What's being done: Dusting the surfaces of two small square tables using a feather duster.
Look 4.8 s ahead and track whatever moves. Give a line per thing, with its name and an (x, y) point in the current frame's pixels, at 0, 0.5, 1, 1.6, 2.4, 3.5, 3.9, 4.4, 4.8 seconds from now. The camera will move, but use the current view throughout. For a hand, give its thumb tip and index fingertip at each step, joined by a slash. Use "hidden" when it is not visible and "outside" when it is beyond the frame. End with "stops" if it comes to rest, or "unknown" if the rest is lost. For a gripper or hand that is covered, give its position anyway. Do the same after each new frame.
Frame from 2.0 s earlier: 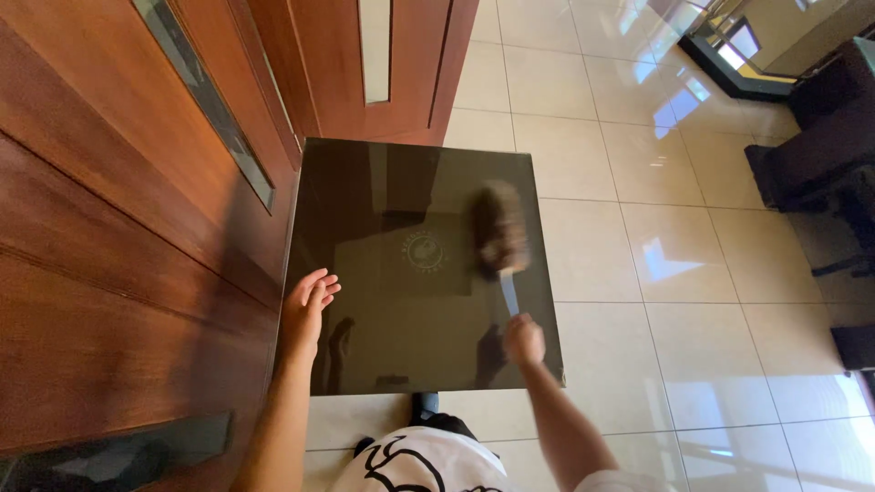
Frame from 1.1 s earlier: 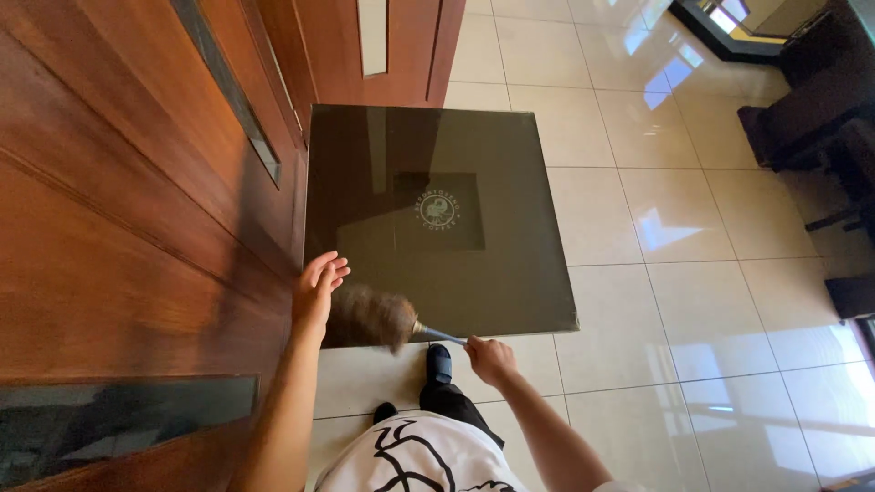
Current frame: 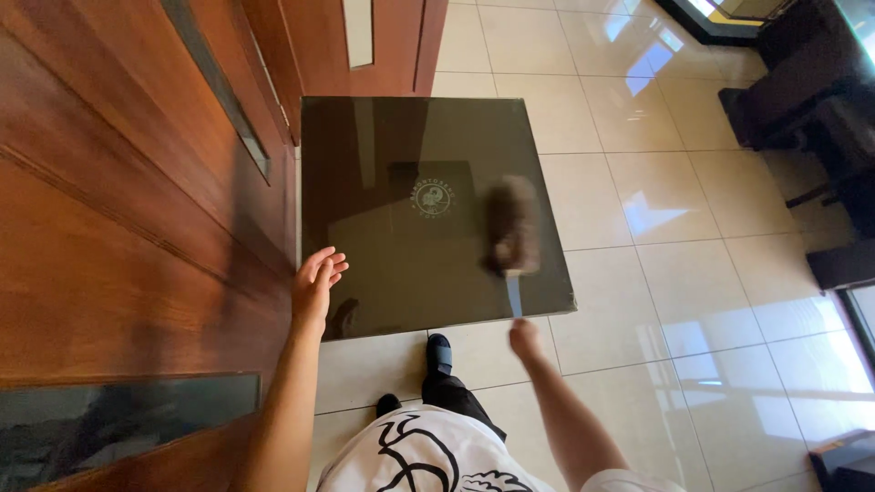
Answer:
brown feather duster with blue handle: (514, 249) (519, 240) (421, 265) (400, 255) (394, 263) (517, 183) (385, 233) (375, 233) (356, 243)
left hand: (329, 260)/(335, 250) (337, 250)/(343, 241) (349, 233)/(354, 225) (351, 211)/(354, 204) (350, 199)/(352, 194) (345, 230)/(348, 223) (389, 277)/(386, 272) (382, 298)/(390, 302) (346, 316)/(344, 318)
right hand: (514, 322)/(514, 328) (524, 306)/(525, 313) (487, 289)/(493, 295) (496, 249)/(498, 257) (466, 264)/(470, 261) (517, 244)/(516, 254) (434, 288)/(440, 301) (415, 270)/(411, 263) (469, 205)/(463, 196)

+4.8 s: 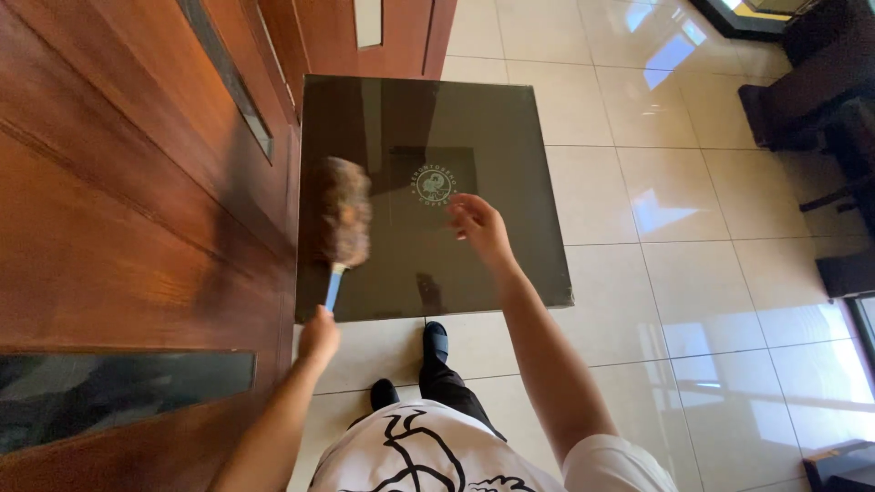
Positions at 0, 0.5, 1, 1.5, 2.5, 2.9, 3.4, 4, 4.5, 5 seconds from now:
brown feather duster with blue handle: (343, 239) (375, 232) (455, 273) (311, 195) (384, 180) (447, 220) (417, 210) (322, 207) (451, 249) (539, 268)
left hand: (330, 313)/(328, 315) (334, 301)/(331, 298) (395, 305)/(393, 309) (313, 265)/(311, 268) (370, 244)/(368, 247) (396, 258)/(395, 260) (382, 270)/(379, 279) (331, 274)/(331, 284) (402, 298)/(398, 310) (483, 309)/(478, 322)
right hand: (456, 210)/(452, 199) (481, 193)/(476, 172) (484, 183)/(471, 168) (498, 162)/(488, 145) (494, 132)/(490, 115) (495, 135)/(491, 116) (496, 148)/(491, 133) (490, 185)/(483, 169) (498, 247)/(490, 231) (575, 314)/(574, 297)

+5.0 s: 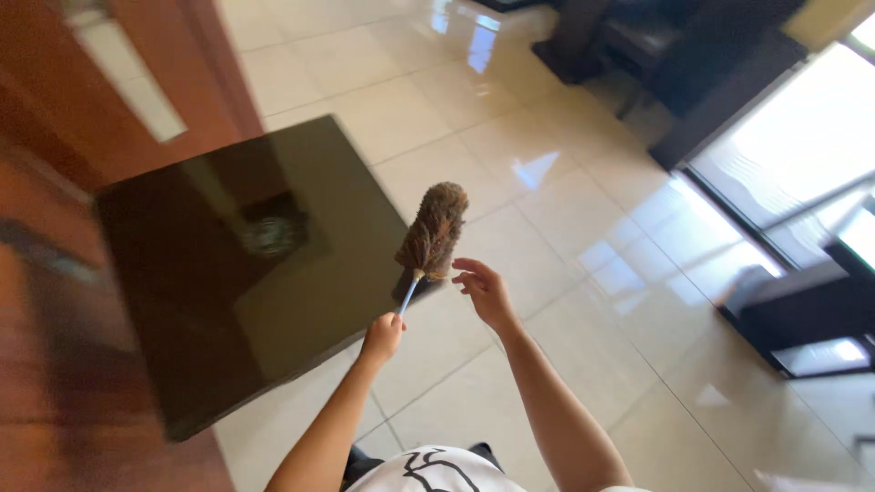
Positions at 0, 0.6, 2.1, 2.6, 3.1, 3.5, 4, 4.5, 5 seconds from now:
brown feather duster with blue handle: (428, 250) (575, 215) (762, 198) (781, 192) (857, 211) outside (782, 168) (834, 194) (867, 198)
left hand: (399, 314)/(402, 328) (520, 274)/(523, 287) (716, 223)/(709, 231) (745, 216)/(739, 228) (815, 226)/(807, 241) (801, 135)/(800, 149) (792, 131)/(793, 151) (794, 145)/(791, 157) (797, 148)/(794, 155)
right hand: (466, 275)/(458, 261) (582, 299)/(577, 291) (829, 294)/(823, 288) (811, 243)/(801, 240) (817, 230)/(812, 231) (832, 257)/(827, 256) (800, 201)/(792, 200) (820, 222)/(812, 222) (849, 226)/(844, 228)

